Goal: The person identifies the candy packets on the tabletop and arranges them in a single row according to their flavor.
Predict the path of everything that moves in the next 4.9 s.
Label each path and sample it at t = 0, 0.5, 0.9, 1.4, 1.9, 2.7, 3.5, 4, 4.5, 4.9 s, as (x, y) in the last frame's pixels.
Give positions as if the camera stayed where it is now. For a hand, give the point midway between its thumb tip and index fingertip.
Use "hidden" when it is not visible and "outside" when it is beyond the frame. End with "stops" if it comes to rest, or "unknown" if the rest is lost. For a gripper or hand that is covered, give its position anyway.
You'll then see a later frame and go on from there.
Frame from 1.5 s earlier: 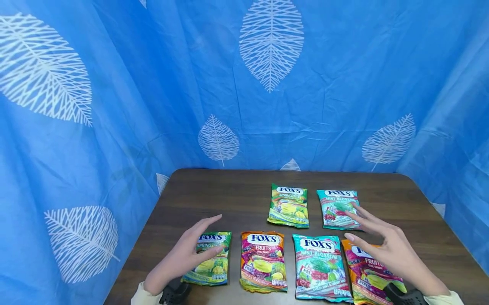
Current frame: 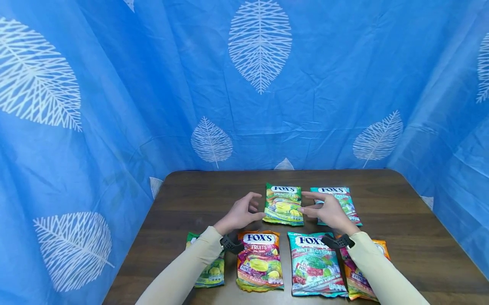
green Fox's Spring Tea candy packet: (283, 204) (284, 205) (283, 205) (281, 206) (270, 207) (232, 207) (204, 201) (194, 194) (185, 194) (184, 196)
left hand: (265, 207) (272, 202) (274, 203) (273, 204) (261, 206) (222, 204) (195, 198) (184, 191) (175, 191) (173, 192)
right hand: (303, 201) (298, 202) (296, 205) (294, 205) (283, 206) (246, 205) (216, 197) (205, 193) (195, 194) (194, 196)

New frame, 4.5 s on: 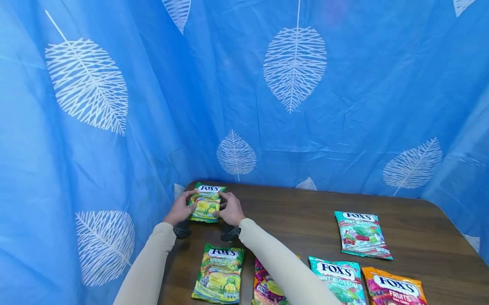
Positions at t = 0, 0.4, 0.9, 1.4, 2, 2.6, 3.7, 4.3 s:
left hand: (197, 198) (194, 200) (194, 201) (194, 201) (223, 196) (243, 220) (306, 268) (330, 270)
right hand: (216, 203) (214, 205) (214, 206) (216, 206) (227, 210) (259, 233) (331, 265) (365, 260)

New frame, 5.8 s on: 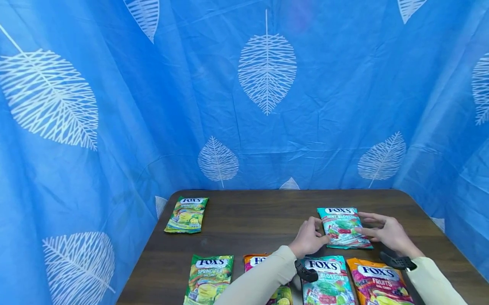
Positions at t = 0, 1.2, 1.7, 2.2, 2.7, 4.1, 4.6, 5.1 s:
teal Fox's Mint Blossom candy packet: (343, 228) (344, 228) (342, 227) (334, 229) (326, 240) (265, 238) (245, 222) (236, 216)
left hand: (329, 232) (337, 229) (334, 227) (324, 227) (315, 236) (254, 233) (235, 220) (226, 213)
right hand: (361, 220) (359, 225) (356, 224) (350, 226) (342, 236) (280, 232) (260, 219) (249, 212)

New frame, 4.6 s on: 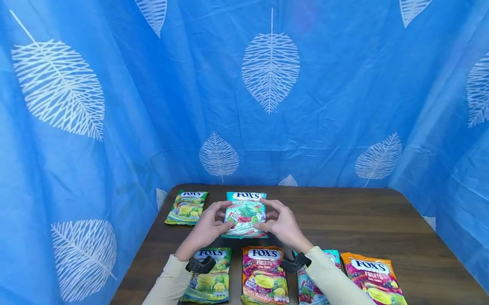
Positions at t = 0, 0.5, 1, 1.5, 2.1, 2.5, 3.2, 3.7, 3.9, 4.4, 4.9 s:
teal Fox's Mint Blossom candy packet: (245, 214) (236, 209) (229, 205) (226, 206) stops
left hand: (235, 213) (226, 207) (219, 204) (215, 205) (215, 206) (215, 206) (225, 204) (248, 220) (256, 230) (286, 265) (306, 286)
right hand: (259, 212) (248, 206) (240, 204) (236, 205) (235, 207) (235, 207) (242, 207) (260, 213) (274, 221) (304, 246) (326, 268)

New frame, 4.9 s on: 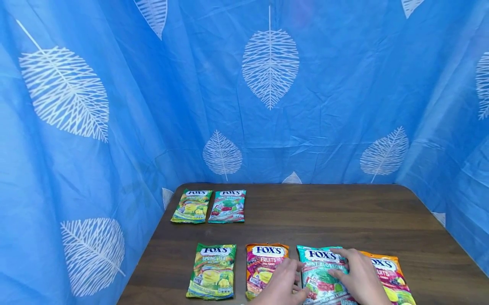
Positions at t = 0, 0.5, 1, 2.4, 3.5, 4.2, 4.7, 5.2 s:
teal Fox's Mint Blossom candy packet: (324, 275) (325, 276) (325, 276) (294, 235) (265, 202) stops
left hand: (311, 282) (316, 287) (318, 283) (284, 234) (256, 200) (256, 203) stops
right hand: (331, 265) (337, 278) (335, 279) (304, 231) (276, 200) (276, 203) stops

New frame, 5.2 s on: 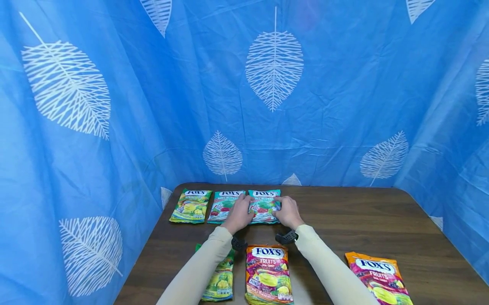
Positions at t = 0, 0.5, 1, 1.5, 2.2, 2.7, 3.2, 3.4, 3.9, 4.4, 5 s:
green Fox's Spring Tea candy packet: (219, 278) (219, 278) (219, 278) (219, 278) (219, 278) (211, 270) (211, 270) (211, 269) (212, 269) (222, 264) (251, 248)
left hand: (256, 207) (253, 207) (246, 214) (230, 230) (208, 255) (203, 265) (205, 267) (205, 267) (205, 265) (212, 258) (243, 244)
right hand: (275, 206) (268, 204) (255, 211) (250, 221) (234, 252) (228, 266) (223, 271) (223, 271) (223, 270) (232, 264) (262, 251)

